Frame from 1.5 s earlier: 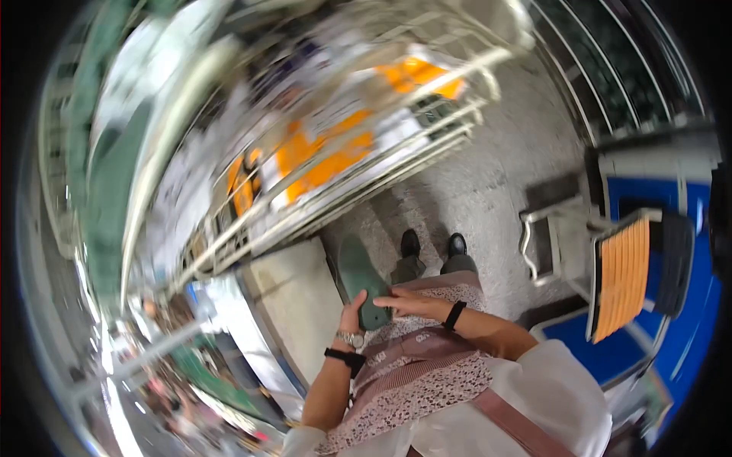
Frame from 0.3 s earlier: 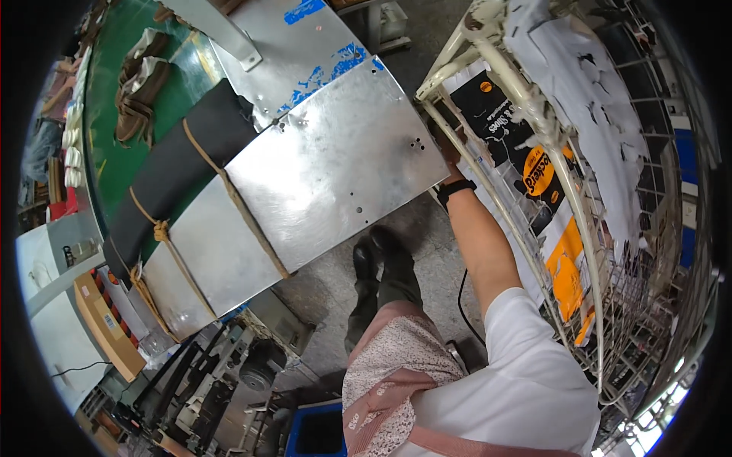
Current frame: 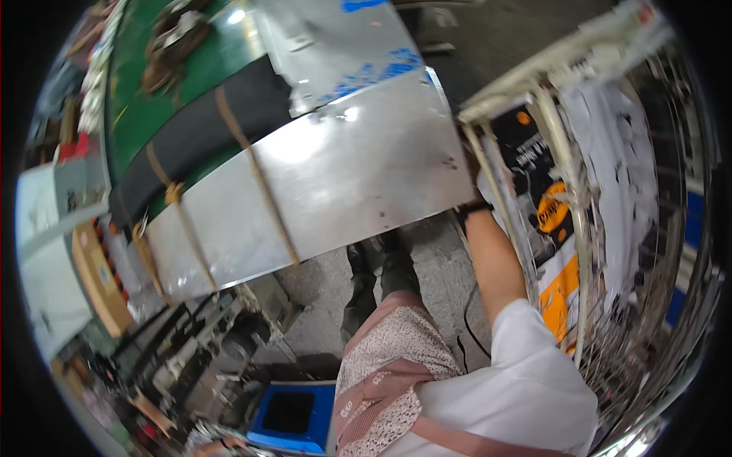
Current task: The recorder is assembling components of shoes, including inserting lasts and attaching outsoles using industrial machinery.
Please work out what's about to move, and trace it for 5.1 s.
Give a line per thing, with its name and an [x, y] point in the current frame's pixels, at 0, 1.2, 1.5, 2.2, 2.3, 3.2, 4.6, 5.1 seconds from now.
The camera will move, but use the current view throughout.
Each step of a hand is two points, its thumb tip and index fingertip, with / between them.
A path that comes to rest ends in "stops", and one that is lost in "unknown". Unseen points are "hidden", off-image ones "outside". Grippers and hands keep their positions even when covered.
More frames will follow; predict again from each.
brown lace-up shoe: hidden outside outside outside outside outside [174, 390] [169, 380]
brown lace-up shoe: hidden outside outside [275, 453] [277, 454] [286, 432] [189, 250] [189, 250]
green shoe last: hidden outside outside [272, 453] [275, 454] [277, 433] hidden hidden
right hand: [461, 183]/[467, 177] [283, 375]/[279, 370] [271, 453]/[267, 456] outside/[265, 453] outside/[267, 452] [288, 434]/[281, 422] [166, 394]/[146, 371] [169, 392]/[146, 378]

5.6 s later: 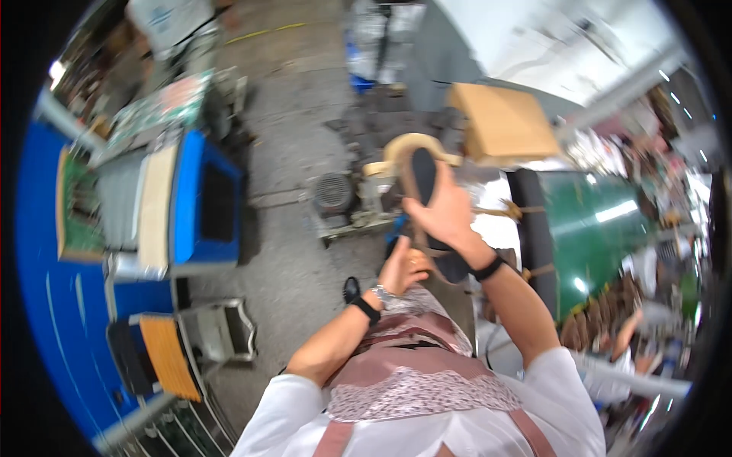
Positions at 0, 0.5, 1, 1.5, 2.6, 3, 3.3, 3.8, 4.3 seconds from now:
brown lace-up shoe: [430, 211] [444, 217] [368, 323] [470, 251] [505, 232] stops
brown lace-up shoe: [504, 286] [504, 286] [504, 286] [504, 286] [508, 320] [444, 220] [436, 213] [414, 213] [420, 213]
green shoe last: hidden hidden [397, 209] [542, 301] [514, 356] stops
left hand: [401, 236]/[427, 251] [396, 211]/[428, 210] [348, 311]/[347, 287] [453, 246]/[438, 226] [486, 328]/[505, 284] [448, 223]/[443, 209] [425, 199]/[436, 201] [392, 210]/[401, 201] [397, 211]/[416, 210]
right hand: [412, 200]/[441, 162] [410, 213]/[456, 176] [406, 183]/[381, 183] [520, 310]/[547, 307] [540, 318]/[523, 306] [449, 206]/[470, 182] [428, 186]/[454, 174] [408, 199]/[441, 185] [416, 208]/[456, 186]

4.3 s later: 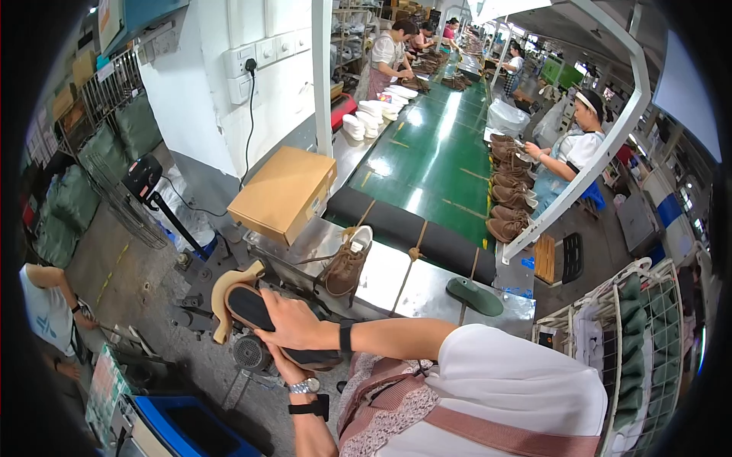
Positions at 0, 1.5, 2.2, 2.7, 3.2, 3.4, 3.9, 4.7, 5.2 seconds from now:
brown lace-up shoe: [348, 262] [343, 271] [460, 216] [456, 222] hidden hidden hidden hidden hidden
brown lace-up shoe: [278, 323] [317, 257] [450, 200] [460, 205] hidden hidden hidden hidden hidden
green shoe last: [474, 296] [474, 296] [474, 296] [472, 300] [474, 375] [464, 392] hidden hidden hidden
green shoe last: hidden [464, 306] [468, 313] [472, 322] [457, 404] outside outside hidden hidden
left hand: [263, 340]/[278, 322] [336, 267]/[325, 260] [459, 195]/[456, 189] [459, 303]/[446, 306] [462, 363]/[456, 371] [450, 385]/[444, 379] [450, 453]/[457, 445] outside outside
right hand: [261, 331]/[265, 291] [459, 316]/[467, 301] [461, 322]/[461, 311] [442, 317]/[465, 337] [455, 415]/[447, 406] outside outside unknown

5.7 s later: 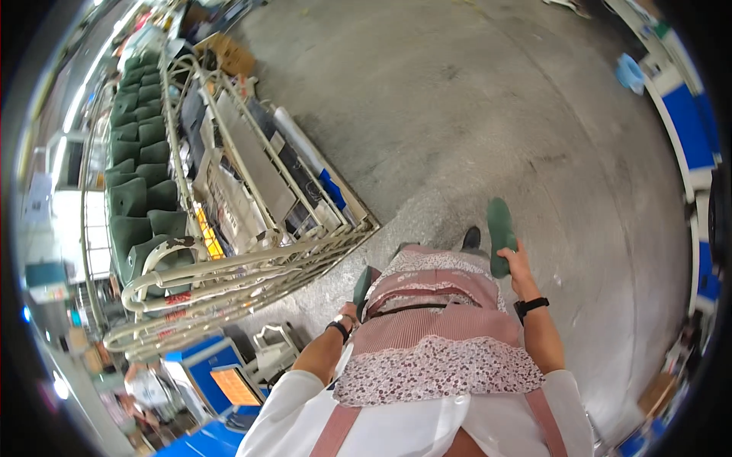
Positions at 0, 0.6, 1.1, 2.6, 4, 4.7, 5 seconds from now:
green shoe last: [365, 288] [385, 272] [346, 179] [311, 140] [305, 154] [283, 141] [285, 144]
green shoe last: [501, 234] [494, 154] [401, 77] [300, 134] [280, 147] stops
left hand: [360, 319]/[352, 315] [397, 300]/[392, 303] [362, 182]/[352, 204] [318, 140]/[313, 152] [307, 151]/[304, 161] [284, 141]/[277, 153] [283, 148]/[273, 154]
right hand: [500, 252]/[510, 238] [498, 162]/[503, 154] [412, 83]/[416, 72] [307, 128]/[296, 132] [285, 144]/[275, 148] [270, 142]/[269, 145] [271, 140]/[266, 144]

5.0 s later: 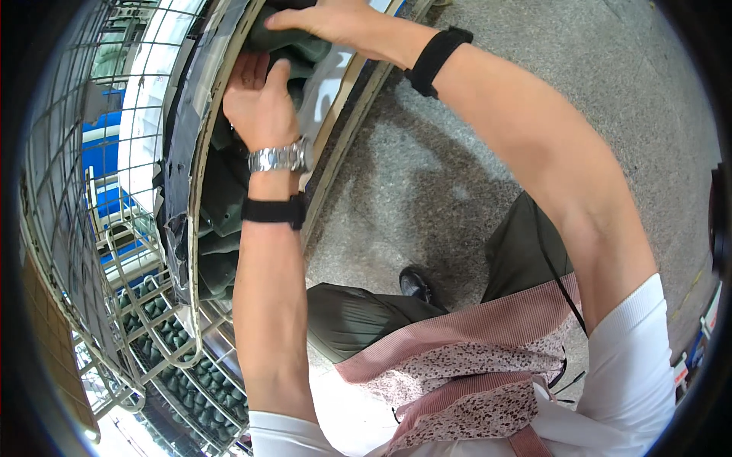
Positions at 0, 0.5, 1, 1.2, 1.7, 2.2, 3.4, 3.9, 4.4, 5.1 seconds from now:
left hand: [286, 62]/[253, 49] [296, 169]/[283, 156] [307, 167]/[293, 156] [310, 168]/[296, 157] [314, 166]/[300, 157] [314, 169]/[303, 160] [349, 346]/[334, 320] outside outside outside
right hand: [271, 13]/outside [303, 42]/[305, 18] [285, 107]/[289, 91] [282, 109]/[288, 95] [288, 116]/[288, 94] [289, 49]/outside [502, 287]/[506, 263] outside/[530, 447] outside [289, 420]/[299, 412]

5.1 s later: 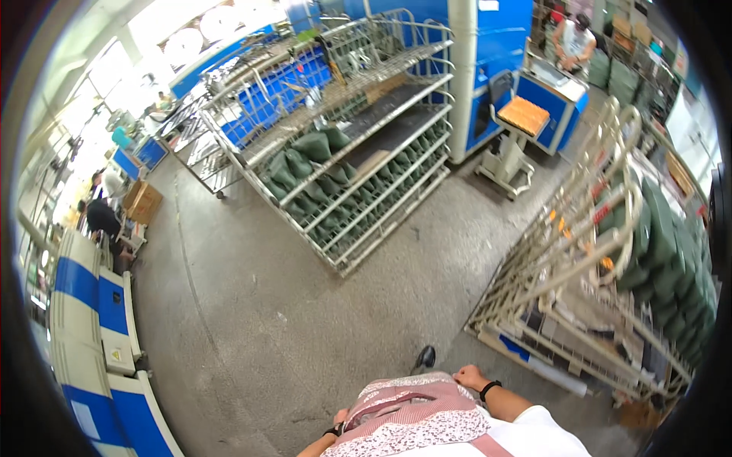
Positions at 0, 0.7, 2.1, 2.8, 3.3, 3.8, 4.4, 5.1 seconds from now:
left hand: [355, 410]/[349, 411] [364, 314]/[358, 317] [483, 160]/[479, 165] [549, 142]/[546, 145] [564, 119]/[562, 121] [559, 87]/[558, 88] [534, 68]/[530, 68] [530, 72]/[527, 72]
right hand: [454, 375]/[458, 379] [462, 220]/[461, 230] [561, 188]/[560, 190] [599, 187]/[597, 187] [599, 174]/[597, 176] [598, 139]/[597, 140] [581, 98]/[582, 100] [580, 99]/[581, 100]

